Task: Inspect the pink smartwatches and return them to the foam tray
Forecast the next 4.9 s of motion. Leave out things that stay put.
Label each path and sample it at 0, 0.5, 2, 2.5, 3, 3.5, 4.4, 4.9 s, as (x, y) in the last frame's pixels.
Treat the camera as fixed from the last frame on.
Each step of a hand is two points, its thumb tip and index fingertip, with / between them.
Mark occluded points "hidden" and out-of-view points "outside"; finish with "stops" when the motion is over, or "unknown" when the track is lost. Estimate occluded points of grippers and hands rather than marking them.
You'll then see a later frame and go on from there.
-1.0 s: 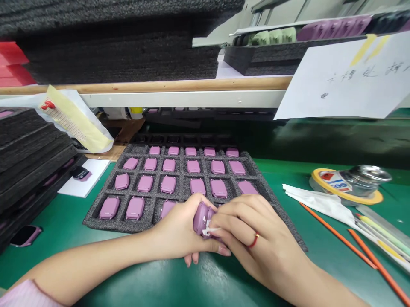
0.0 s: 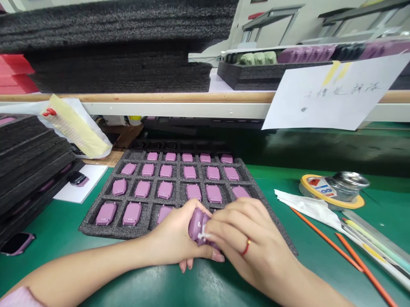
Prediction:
stack of pink smartwatches: (199, 227) (203, 229) (200, 230) (199, 226) (207, 233) (204, 230) (197, 223) (202, 226)
white cleaning cloth: (310, 208) (310, 208) (203, 221) (200, 234) (215, 203) (280, 194) (308, 218) (308, 218)
rolled white wipe: (203, 233) (214, 224) (319, 287) stops
orange plastic stick: (327, 240) (327, 240) (327, 240) (327, 240) (327, 240) (363, 221) outside (355, 197)
left hand: (232, 262)/(206, 221) (224, 260)/(203, 219) (227, 263)/(202, 223) (223, 260)/(207, 224) (227, 265)/(205, 222) (222, 255)/(205, 220) (215, 244)/(202, 219) (220, 256)/(202, 218)
right hand: (211, 228)/(204, 232) (225, 220)/(221, 223) (204, 228)/(203, 235) (209, 233)/(203, 241) (220, 207)/(219, 214) (284, 194)/(281, 196) (391, 184)/(376, 195) (302, 180)/(287, 189)

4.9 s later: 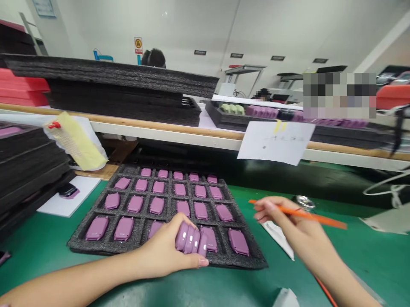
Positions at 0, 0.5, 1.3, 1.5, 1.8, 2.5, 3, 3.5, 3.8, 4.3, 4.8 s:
stack of pink smartwatches: (191, 240) (188, 241) (189, 242) (189, 242) (188, 240) (189, 239) (191, 240) (190, 243) (191, 243) (195, 227) (200, 211)
white cleaning cloth: (279, 238) (279, 238) (279, 238) (279, 238) (279, 238) (279, 238) (264, 212) (189, 231) (204, 227) (284, 225) (284, 225)
orange plastic stick: (298, 214) (213, 238) (199, 244) (198, 244) (206, 248) (296, 255) (252, 210) stops
left hand: (206, 266)/(191, 232) (209, 267)/(192, 236) (208, 269)/(192, 238) (208, 268)/(191, 237) (208, 266)/(191, 237) (205, 255)/(191, 233) (205, 261)/(191, 234) (206, 268)/(188, 236) (208, 268)/(188, 234) (222, 258)/(195, 192) (227, 227)/(204, 177)
right hand: (265, 200)/(257, 207) (201, 242)/(198, 254) (196, 251)/(197, 262) (197, 249)/(196, 261) (198, 247)/(199, 261) (267, 242)/(282, 268) (258, 210)/(259, 213) (194, 238)/(189, 245) (217, 226)/(212, 232) (196, 251)/(199, 185) (189, 215)/(209, 159)

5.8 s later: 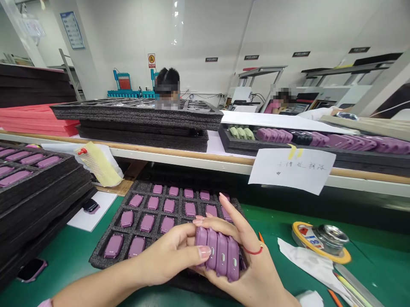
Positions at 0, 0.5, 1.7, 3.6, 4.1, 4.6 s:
stack of pink smartwatches: (217, 253) (211, 255) (202, 258) (198, 249) (190, 240) (190, 244)
pink smartwatch: hidden hidden hidden hidden (206, 240) (204, 248)
left hand: (216, 249)/(223, 250) (223, 267)/(223, 250) (217, 274)/(222, 244) (214, 270)/(218, 235) (198, 229)/(216, 235) (189, 231)/(215, 235)
right hand: (201, 252)/(222, 198) (203, 254)/(202, 214) (227, 223)/(197, 202) unknown

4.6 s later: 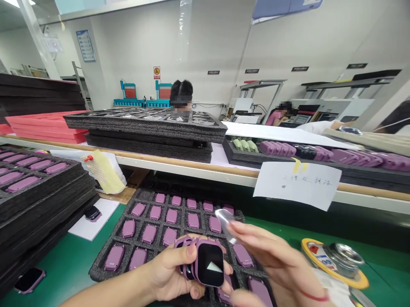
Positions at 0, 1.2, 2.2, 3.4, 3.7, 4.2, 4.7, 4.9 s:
stack of pink smartwatches: (196, 259) (194, 258) (186, 244) (193, 257) (193, 260) (192, 260) (186, 255) (184, 255)
pink smartwatch: (210, 264) (213, 266) (228, 194) (218, 194) stops
pink smartwatch: hidden hidden (190, 238) (198, 254) (199, 259) (197, 257) (198, 265) (201, 257)
left hand: (195, 244)/(222, 250) (208, 259)/(214, 253) (190, 215)/(200, 233) (193, 225)/(214, 250) (193, 224)/(215, 254) (193, 225)/(211, 251) (201, 237)/(207, 258) (195, 225)/(203, 247)

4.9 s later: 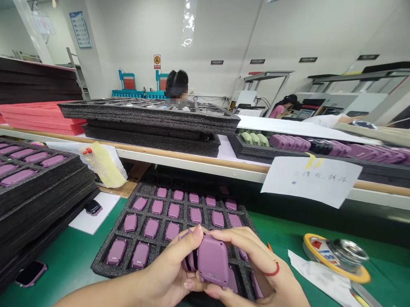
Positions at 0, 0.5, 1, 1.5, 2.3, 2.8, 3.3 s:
stack of pink smartwatches: (191, 254) (186, 237) (200, 253) (197, 246) (196, 253) (193, 254) (194, 256)
pink smartwatch: (213, 260) (218, 194) (214, 191) (207, 187) stops
pink smartwatch: hidden (188, 234) (206, 251) (205, 244) (207, 253) (208, 252) (208, 259)
left hand: (204, 223)/(210, 244) (198, 216)/(197, 226) (207, 221)/(221, 247) (202, 215)/(214, 240) (198, 215)/(226, 251) (202, 215)/(228, 253) (207, 220)/(217, 253)
right hand: (204, 272)/(211, 232) (213, 196)/(216, 189) (201, 186)/(198, 187) (207, 251)/(210, 257) (203, 265)/(205, 227) unknown

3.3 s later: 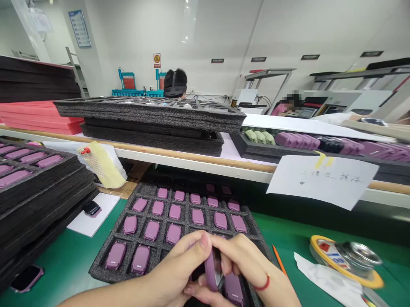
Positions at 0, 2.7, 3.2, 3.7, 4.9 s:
stack of pink smartwatches: (197, 264) hidden hidden (193, 265) (198, 248)
pink smartwatch: (213, 268) hidden hidden (214, 196) (188, 187)

